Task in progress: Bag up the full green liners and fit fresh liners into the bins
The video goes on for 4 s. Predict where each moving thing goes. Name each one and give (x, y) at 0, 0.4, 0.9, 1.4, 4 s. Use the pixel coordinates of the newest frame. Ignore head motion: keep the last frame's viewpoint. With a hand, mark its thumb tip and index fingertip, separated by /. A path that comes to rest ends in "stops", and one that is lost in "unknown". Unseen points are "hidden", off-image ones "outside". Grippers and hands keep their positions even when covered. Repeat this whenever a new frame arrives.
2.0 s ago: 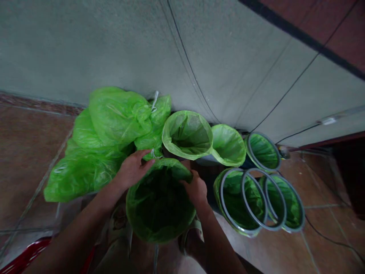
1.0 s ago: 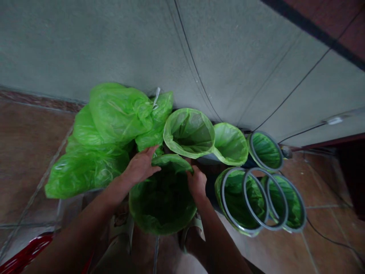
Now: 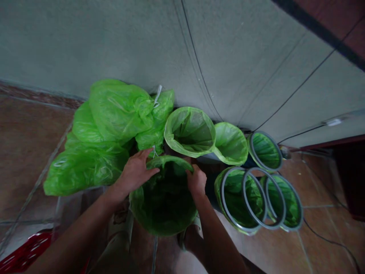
bin with green liner: (164, 196) (160, 203) stops
grey plastic bin ring: (263, 197) (263, 197) (263, 197) (263, 197) (161, 200)
left hand: (158, 168)/(154, 149) (162, 164)/(161, 158) (159, 168)/(159, 161) (147, 165)/(146, 161) (126, 188)/(128, 185)
right hand: (186, 172)/(189, 167) (176, 169)/(179, 158) (176, 168)/(175, 164) (169, 167)/(169, 158) (196, 212)/(198, 201)

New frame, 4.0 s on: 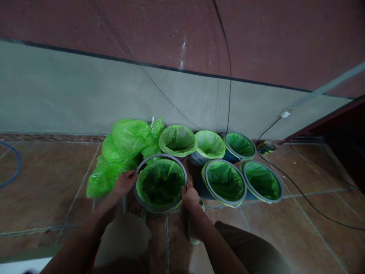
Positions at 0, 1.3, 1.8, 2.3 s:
bin with green liner: (161, 185) (161, 192) (161, 193) (163, 195)
grey plastic bin ring: (161, 183) (160, 192) (161, 192) (163, 195)
left hand: (139, 175)/(140, 176) (142, 173)/(138, 171) (147, 180)/(145, 180) (146, 201)/(147, 201)
right hand: (185, 187)/(187, 183) (187, 181)/(192, 178) (180, 179)/(183, 179) (183, 178)/(182, 180)

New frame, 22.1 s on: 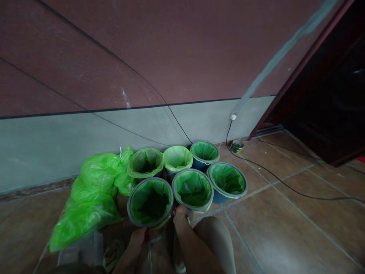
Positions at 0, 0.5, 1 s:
bin with green liner: (151, 203) (147, 210) (141, 219)
grey plastic bin ring: (151, 202) (146, 209) (141, 216)

